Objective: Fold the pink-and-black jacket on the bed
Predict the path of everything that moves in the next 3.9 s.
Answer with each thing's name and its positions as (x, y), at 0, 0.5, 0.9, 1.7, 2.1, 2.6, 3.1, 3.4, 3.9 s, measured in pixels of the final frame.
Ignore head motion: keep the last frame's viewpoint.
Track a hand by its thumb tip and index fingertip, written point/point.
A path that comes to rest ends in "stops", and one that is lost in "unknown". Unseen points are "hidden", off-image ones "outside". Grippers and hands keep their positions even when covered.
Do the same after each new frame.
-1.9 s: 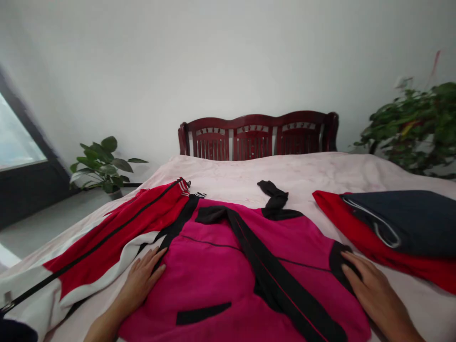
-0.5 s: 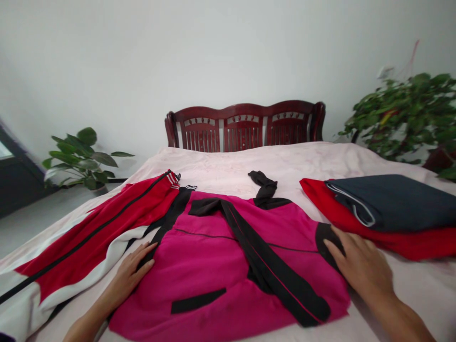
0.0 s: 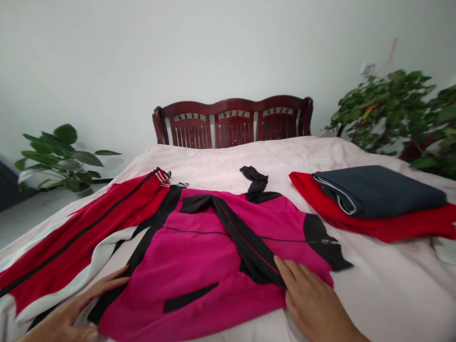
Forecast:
left hand: (100, 327)/(123, 281) (116, 266)/(122, 260) (154, 232)/(155, 232) (176, 269)/(199, 249) (185, 283)/(203, 261) (181, 246)/(187, 238) (190, 201)/(193, 201) (152, 223)/(153, 224) (128, 274)/(138, 277)
right hand: (293, 290)/(272, 260) (301, 235)/(294, 225) (301, 239)/(295, 234) (335, 259)/(314, 245) (341, 261)/(332, 247) (315, 249)/(309, 233) (300, 239)/(296, 236) (323, 280)/(300, 267) (324, 293)/(299, 279)

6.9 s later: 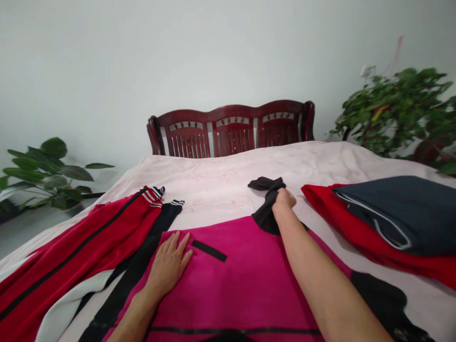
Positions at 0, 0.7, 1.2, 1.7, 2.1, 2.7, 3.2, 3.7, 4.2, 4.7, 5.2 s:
pink-and-black jacket: (239, 299) (240, 306) (242, 308) (244, 306) (245, 308) (244, 309) (244, 318) (246, 332) (243, 322) (252, 339) (249, 337)
right hand: (269, 180)/(273, 179) (273, 194)/(287, 185) (272, 193)/(278, 186) (292, 164)/(293, 165) (261, 194)/(257, 187) (280, 213)/(284, 217) (300, 228)/(296, 221) (311, 269)/(308, 261) (281, 225)/(281, 226) (342, 315)/(293, 278) (302, 281)/(293, 275)

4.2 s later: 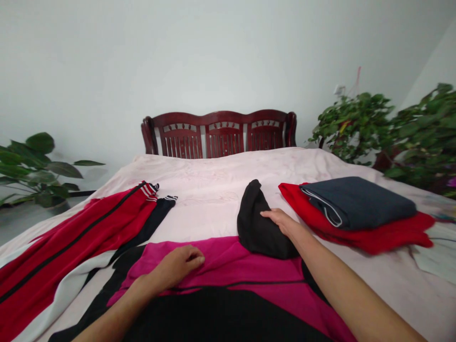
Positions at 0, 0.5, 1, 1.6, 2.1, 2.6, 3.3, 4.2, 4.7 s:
pink-and-black jacket: (225, 288) (229, 287) (228, 293) (226, 293) (224, 291) (225, 292) (224, 296) (221, 307) (221, 307)
right hand: (258, 212)/(258, 214) (283, 256)/(258, 241) (266, 247)/(263, 247) (270, 251)/(276, 254) (247, 267)/(246, 260) (268, 277)/(246, 273) (266, 232)/(265, 235) (234, 281)/(234, 253) (246, 278)/(246, 253)

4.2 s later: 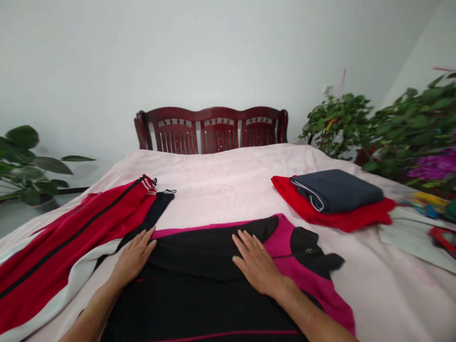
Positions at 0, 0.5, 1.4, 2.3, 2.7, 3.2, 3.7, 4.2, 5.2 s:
right hand: (234, 258)/(233, 236) (244, 255)/(243, 236) stops

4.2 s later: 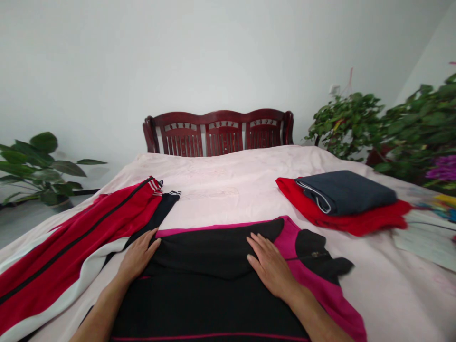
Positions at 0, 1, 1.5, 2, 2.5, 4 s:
left hand: (157, 240)/(157, 229) (157, 241)/(157, 230) (157, 240)/(157, 229) (158, 240)/(157, 229) (157, 240)/(157, 229) (120, 267)/(124, 266)

